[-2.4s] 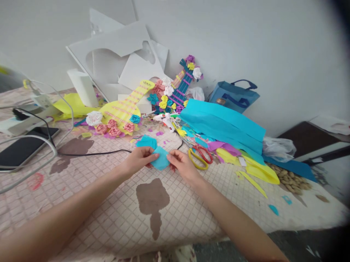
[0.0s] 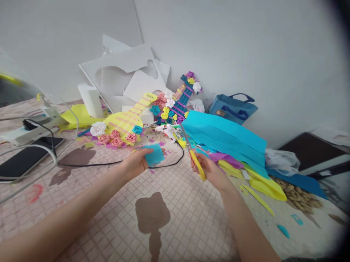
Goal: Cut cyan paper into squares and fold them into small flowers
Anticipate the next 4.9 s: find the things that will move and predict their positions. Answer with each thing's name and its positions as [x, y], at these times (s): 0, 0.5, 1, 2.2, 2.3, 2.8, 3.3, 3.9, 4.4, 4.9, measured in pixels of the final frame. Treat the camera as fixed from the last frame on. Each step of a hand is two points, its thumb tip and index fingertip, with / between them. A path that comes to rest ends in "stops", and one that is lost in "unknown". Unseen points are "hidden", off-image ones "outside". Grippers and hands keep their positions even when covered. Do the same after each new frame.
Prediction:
scissors with yellow and red handles: [192, 154] [181, 166] [174, 171] [172, 173] [171, 172] stops
small cyan paper square: [154, 154] [155, 142] [148, 137] [148, 138] [149, 139] [150, 140] stops
left hand: [154, 150]/[159, 147] [154, 143]/[155, 139] [145, 138]/[142, 138] [148, 138]/[146, 140] [150, 139]/[148, 141] [151, 141]/[151, 142] [152, 141]/[153, 142] [152, 140]/[152, 142] [151, 140]/[154, 140] [152, 142]/[154, 144]
right hand: [191, 167]/[192, 160] [173, 176]/[171, 169] [168, 180]/[169, 178] [166, 179]/[168, 179] [165, 180]/[168, 179] [163, 181]/[166, 180] [164, 178]/[166, 180] [163, 178]/[170, 182] [162, 178]/[170, 182] [165, 177]/[165, 183]

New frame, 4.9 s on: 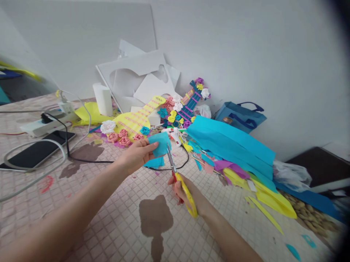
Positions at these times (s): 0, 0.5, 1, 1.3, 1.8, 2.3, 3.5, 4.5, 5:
scissors with yellow and red handles: [176, 173] [176, 173] [176, 173] [176, 173] [175, 173] [176, 173] [176, 173] [182, 168] [183, 168]
small cyan paper square: [160, 144] [160, 145] [162, 148] [162, 148] [162, 148] [163, 151] [164, 154] [153, 195] [153, 195]
left hand: [161, 144]/[163, 146] [162, 144]/[165, 146] [164, 148]/[166, 148] [164, 147]/[167, 149] [164, 147]/[167, 149] [166, 150]/[169, 151] [168, 152]/[170, 155] [146, 154]/[146, 151] [147, 151]/[145, 152]
right hand: [172, 181]/[170, 187] [173, 180]/[170, 185] [172, 178]/[170, 184] [172, 179]/[172, 186] [170, 179]/[172, 187] [174, 178]/[170, 187] [170, 176]/[173, 187] [181, 167]/[179, 180] [181, 168]/[178, 180]

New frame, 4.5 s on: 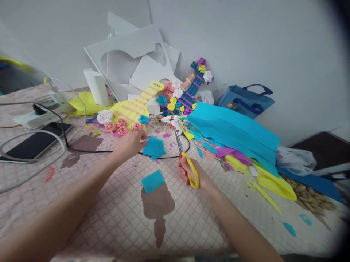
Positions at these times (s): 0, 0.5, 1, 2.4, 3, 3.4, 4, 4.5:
scissors with yellow and red handles: [183, 155] [183, 155] [188, 152] [193, 150] [190, 151] [189, 152] [190, 151] [183, 160]
small cyan paper square: [154, 147] [154, 147] [160, 133] [173, 166] [169, 163] [169, 163] [172, 156] [162, 136]
left hand: [145, 143]/[145, 140] [146, 140]/[144, 141] [157, 138]/[153, 138] [173, 165]/[169, 166] [172, 155]/[171, 153] [169, 143]/[170, 149] [172, 150]/[169, 152] [156, 132]/[157, 132]
right hand: [181, 155]/[179, 167] [181, 156]/[179, 167] [185, 153]/[181, 162] [185, 152]/[183, 162] [179, 159]/[182, 160] [177, 162]/[181, 160] [178, 161]/[183, 160] [180, 163]/[173, 166]

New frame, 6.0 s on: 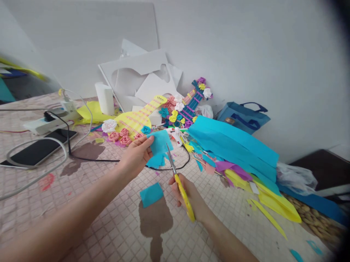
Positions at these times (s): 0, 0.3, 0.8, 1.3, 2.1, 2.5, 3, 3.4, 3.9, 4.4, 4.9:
scissors with yellow and red handles: [176, 176] [176, 176] [176, 175] [176, 175] [177, 174] [177, 174] [177, 174] [176, 174] [177, 174] [177, 173] [182, 170]
small cyan paper square: [161, 142] [161, 143] [160, 141] [160, 144] [164, 148] [164, 148] [163, 148] [163, 149] [164, 152] [165, 153] [162, 156]
thin cyan paper strip: hidden hidden hidden hidden hidden hidden hidden hidden hidden [175, 149] [171, 143]
left hand: [156, 137]/[156, 139] [155, 138]/[157, 139] [155, 136]/[156, 138] [159, 139]/[159, 140] [164, 145]/[164, 148] [164, 144]/[164, 147] [164, 144]/[164, 147] [164, 145]/[164, 147] [167, 149]/[167, 151] [168, 150]/[169, 151] [166, 155]/[165, 159]
right hand: [168, 184]/[172, 187] [167, 184]/[173, 188] [165, 185]/[174, 188] [169, 182]/[170, 187] [173, 181]/[170, 186] [171, 181]/[172, 187] [172, 181]/[173, 189] [171, 181]/[171, 188] [173, 178]/[172, 187] [173, 178]/[174, 186] [179, 173]/[178, 184]

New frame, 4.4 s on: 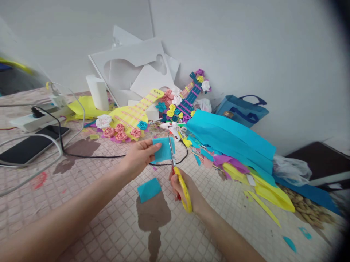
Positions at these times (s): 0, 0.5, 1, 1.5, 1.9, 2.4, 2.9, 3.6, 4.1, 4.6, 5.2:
scissors with yellow and red handles: [174, 168] [179, 165] [183, 162] [183, 162] [185, 160] [186, 160] [187, 159] [185, 160] [185, 160] [186, 159] [188, 158]
small cyan paper square: [162, 148] [158, 151] [149, 189] stops
small cyan paper square: hidden hidden [155, 158] [155, 158] [155, 158] [155, 158] [155, 158] [156, 154] [153, 152] [162, 159] [174, 167]
thin cyan paper strip: [172, 144] [169, 138] [166, 153] [166, 153] [166, 153] [166, 153] [169, 152] [174, 148] stops
left hand: [164, 145]/[166, 146] [162, 150]/[162, 154] [155, 185]/[152, 184] [148, 152]/[154, 151] [154, 151]/[156, 153] [152, 152]/[154, 154] [165, 148]/[167, 149] [150, 159]/[153, 158] [155, 150]/[156, 152] [170, 167]/[172, 160] [169, 165]/[162, 168]
right hand: [170, 173]/[171, 181] [177, 168]/[176, 179] [181, 163]/[179, 173] [181, 163]/[178, 172] [184, 162]/[180, 172] [186, 162]/[181, 173] [186, 162]/[181, 173] [183, 162]/[180, 174] [184, 160]/[177, 171] unknown

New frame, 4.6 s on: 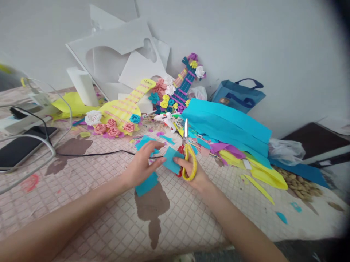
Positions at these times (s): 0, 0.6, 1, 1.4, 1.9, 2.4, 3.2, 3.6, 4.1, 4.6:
scissors with yellow and red handles: [181, 149] [183, 148] [177, 152] [177, 151] [176, 156] [170, 160] stops
small cyan paper square: [152, 151] [165, 159] [162, 162] [160, 161] [146, 131] [138, 121] [141, 124] [140, 125] [142, 124] [144, 128]
left hand: [165, 159]/[166, 152] [164, 156]/[157, 160] [167, 159]/[164, 160] [164, 156]/[164, 159] [150, 132]/[152, 131] [144, 123]/[148, 122] [150, 124]/[153, 124] [150, 124]/[154, 123] [151, 123]/[155, 124] [154, 126]/[157, 127]

